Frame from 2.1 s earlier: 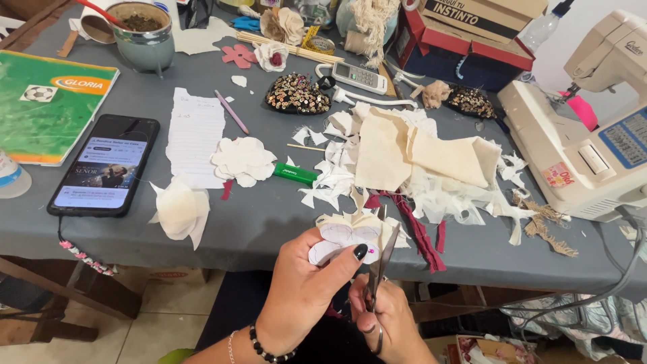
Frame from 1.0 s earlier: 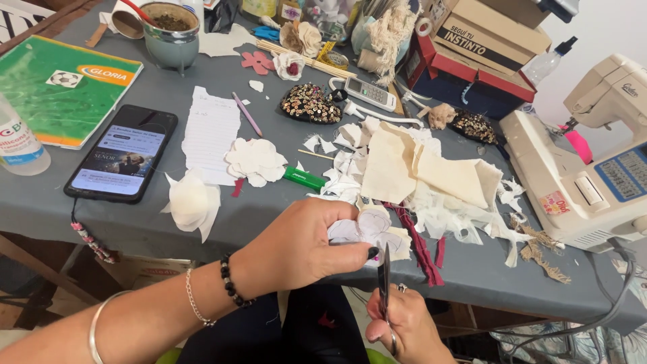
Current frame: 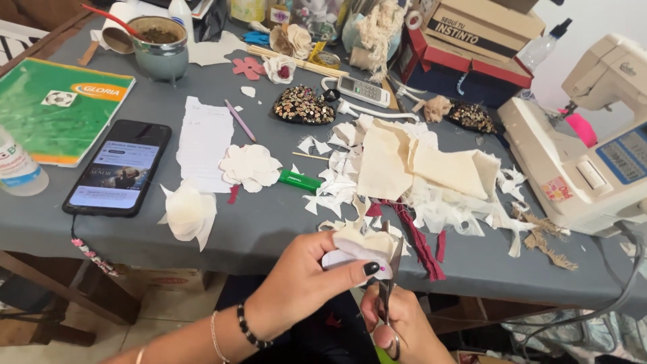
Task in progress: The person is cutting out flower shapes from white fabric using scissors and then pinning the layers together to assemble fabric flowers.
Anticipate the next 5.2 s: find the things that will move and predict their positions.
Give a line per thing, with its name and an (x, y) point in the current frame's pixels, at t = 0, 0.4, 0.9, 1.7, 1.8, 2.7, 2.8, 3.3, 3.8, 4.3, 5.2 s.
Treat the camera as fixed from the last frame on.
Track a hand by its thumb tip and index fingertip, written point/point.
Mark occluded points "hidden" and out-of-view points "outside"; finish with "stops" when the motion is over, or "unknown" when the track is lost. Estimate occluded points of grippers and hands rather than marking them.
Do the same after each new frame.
metal scissors: (386, 283) (385, 293) (381, 273) (384, 260) (386, 258) (408, 245) (408, 246) (407, 238) (406, 243) (408, 247) (398, 194)
white paper flower template: (356, 260) (366, 277) (377, 272) (378, 259) (379, 259) (375, 225) (375, 224) (375, 235) (366, 229) (361, 223) (330, 223)
cream fabric flower: (364, 241) (374, 254) hidden hidden hidden hidden hidden hidden hidden hidden hidden
pink-headed pin: (383, 268) (383, 277) (391, 266) (389, 252) (389, 252) (386, 229) (385, 228) (391, 242) (378, 239) (368, 234) (343, 211)
jagged cream fabric offcut: (354, 222) (354, 228) (348, 224) hidden hidden hidden hidden hidden (393, 245) (345, 247) (345, 247)
left hand: (367, 267)/(377, 259) (369, 261)/(368, 255) (377, 259)/(372, 252) (378, 243)/(378, 242) (377, 244)/(375, 239) (380, 212)/(381, 205) (379, 210)/(380, 204) (382, 224)/(385, 221) (378, 218)/(373, 217) (370, 213)/(349, 212) (312, 200)/(334, 207)
right hand: (389, 333)/(375, 326) (391, 332)/(374, 330) (381, 326)/(366, 325) (378, 311)/(374, 311) (379, 306)/(376, 307) (399, 281)/(407, 290) (401, 284)/(408, 290) (408, 282)/(403, 286) (404, 283)/(411, 286) (405, 287)/(413, 285) (426, 200)/(420, 187)

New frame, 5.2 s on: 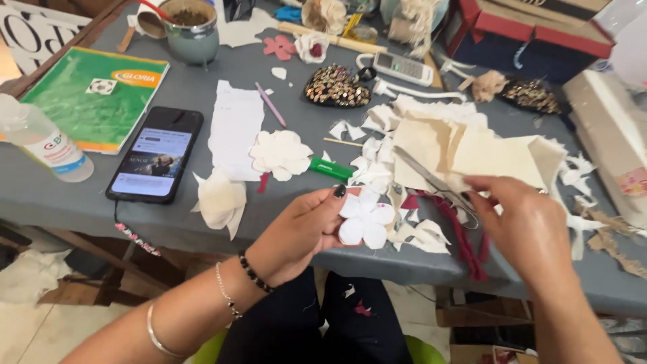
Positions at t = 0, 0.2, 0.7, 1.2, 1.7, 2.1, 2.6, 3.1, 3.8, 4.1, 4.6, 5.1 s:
white paper flower template: (366, 218) (370, 229) (346, 249) (301, 226) (329, 208) (322, 194) (300, 198) stops
cream fabric flower: hidden hidden (343, 229) (306, 209) (297, 214) (278, 215) (317, 221) (300, 174) (316, 161) (309, 159) (312, 153) (313, 150)
pink-headed pin: (380, 206) (390, 223) (357, 249) hidden hidden hidden hidden hidden (344, 218) stops
left hand: (348, 194)/(370, 200) (352, 210)/(375, 217) (332, 248)/(350, 217) (288, 225)/(295, 197) (275, 216)/(292, 192) (253, 216)/(266, 192) (294, 217)/(306, 196) (285, 168)/(286, 156) (294, 152)/(299, 132) (290, 149)/(296, 131) (295, 140)/(293, 103) (288, 142)/(298, 122)
right hand: (474, 194)/(467, 179) (388, 237)/(387, 214) (356, 251)/(359, 235) (341, 212)/(335, 200) (350, 203)/(342, 194) (343, 188)/(338, 178) (334, 225)/(331, 207) (369, 213)/(372, 194) (333, 157)/(325, 128) (321, 163)/(320, 124) (335, 157)/(330, 131) (339, 145)/(343, 127)

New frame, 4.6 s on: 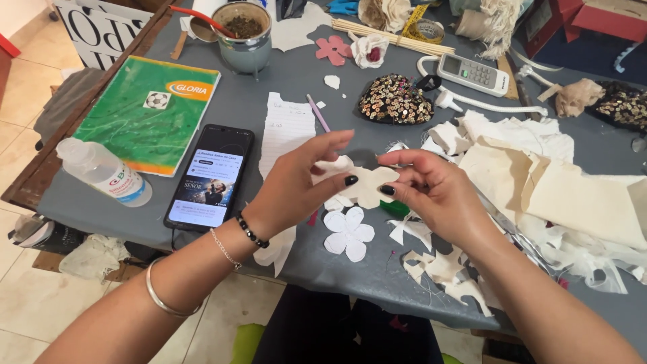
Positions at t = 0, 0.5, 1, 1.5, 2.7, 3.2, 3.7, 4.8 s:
cream fabric flower: (364, 186) (365, 182) (346, 182) (339, 182) stops
cream fabric flower: hidden (374, 180) (406, 151) (404, 160) (314, 279) (350, 260) (403, 231) outside
large cream fabric piece: (556, 187) (556, 187) (556, 187) (556, 187) (556, 187) (556, 187) (556, 187) outside
left hand: (349, 177)/(349, 135) (340, 176)/(351, 153) (329, 177)/(341, 161) (303, 150)/(314, 125) (304, 285)/(312, 261) (335, 273)/(351, 253) (405, 232)/(415, 225) (634, 34)/(593, 68)
right hand: (389, 192)/(386, 161) (395, 180)/(401, 159) (433, 146)/(438, 133) (432, 154)/(436, 141) (354, 220)/(358, 222) (506, 351)/(493, 345) (567, 236)/(547, 219) outside

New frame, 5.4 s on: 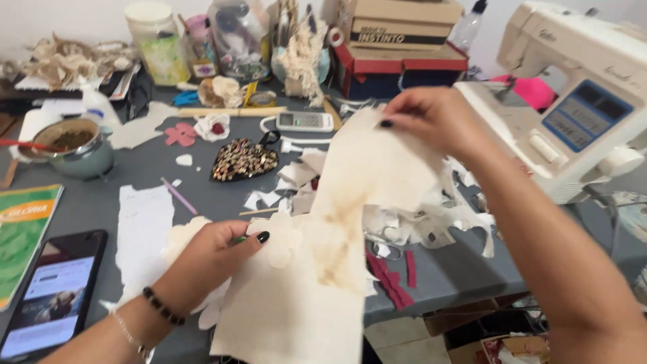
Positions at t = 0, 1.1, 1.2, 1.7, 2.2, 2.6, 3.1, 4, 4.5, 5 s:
cream fabric flower: (277, 239) (301, 229) (293, 214) (283, 193) (298, 187) (303, 181) (313, 185) (307, 135) (320, 263) outside
large cream fabric piece: (329, 238) (306, 251) (305, 246) (286, 257) (296, 257) (297, 259) (304, 252) (326, 202) (365, 67) (349, 247)
left hand: (265, 237)/(263, 258) (288, 229)/(275, 239) (276, 211)/(271, 227) (269, 188)/(285, 208) (270, 181)/(274, 193) (278, 171)/(283, 184) (300, 183)/(306, 178) (326, 109)/(308, 123) (311, 62)/(308, 86) outside
right hand: (388, 118)/(386, 117) (354, 172)/(355, 157) (348, 171)/(344, 157) (310, 180)/(294, 164) (331, 172)/(331, 162) (327, 172)/(332, 154) (336, 158)/(336, 132) (357, 169)/(338, 131) (397, 78)/outside (396, 317)/(381, 312)

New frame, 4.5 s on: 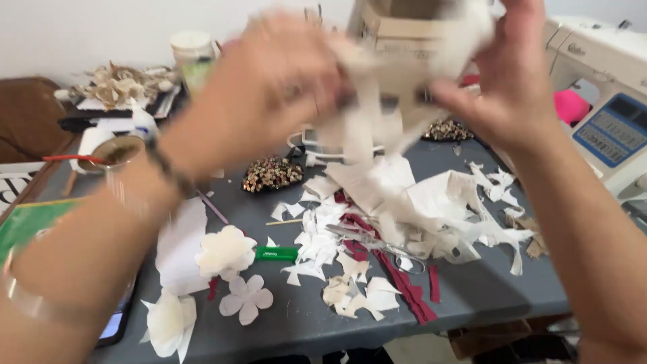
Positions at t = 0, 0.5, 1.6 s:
cream fabric flower: (348, 275) outside (443, 314)
large cream fabric piece: (394, 91) (375, 261) (364, 252)
left hand: (345, 87)/(342, 109) outside (351, 360)/(358, 352)
right hand: (424, 99)/outside (423, 334)/(407, 328) (423, 321)/(418, 315)

